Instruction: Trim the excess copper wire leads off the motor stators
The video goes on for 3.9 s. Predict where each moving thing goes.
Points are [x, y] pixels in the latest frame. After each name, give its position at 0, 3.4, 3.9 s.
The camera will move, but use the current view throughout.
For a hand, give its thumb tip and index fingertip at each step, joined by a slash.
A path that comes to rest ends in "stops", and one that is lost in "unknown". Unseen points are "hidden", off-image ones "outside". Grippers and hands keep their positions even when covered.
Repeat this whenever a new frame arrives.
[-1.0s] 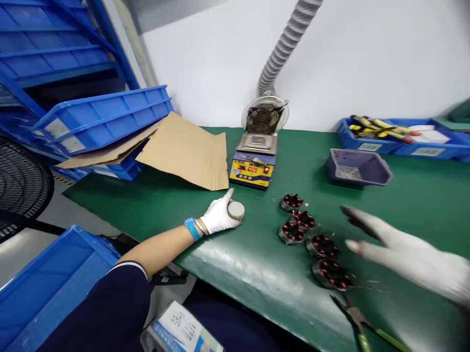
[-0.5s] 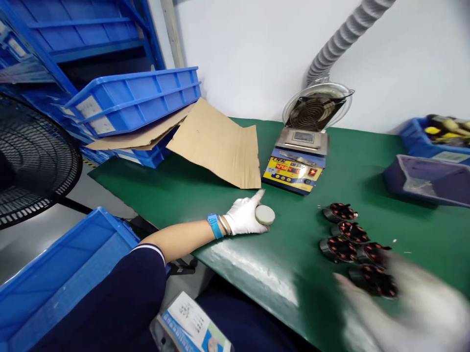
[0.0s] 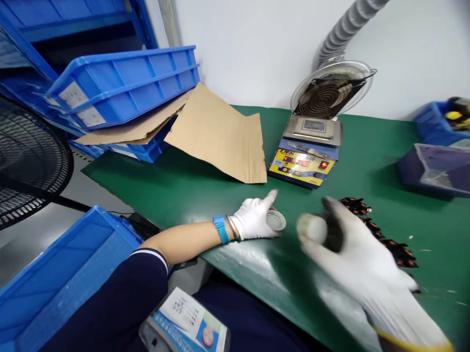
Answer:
small round translucent jar: [311, 229] [318, 268] [318, 268]
round translucent lid: [275, 220] [300, 217] hidden
copper-wound motor stator: [405, 288] [405, 288] [384, 275]
left hand: [281, 234]/[277, 189] [284, 194]/[274, 176] [337, 213]/[321, 201]

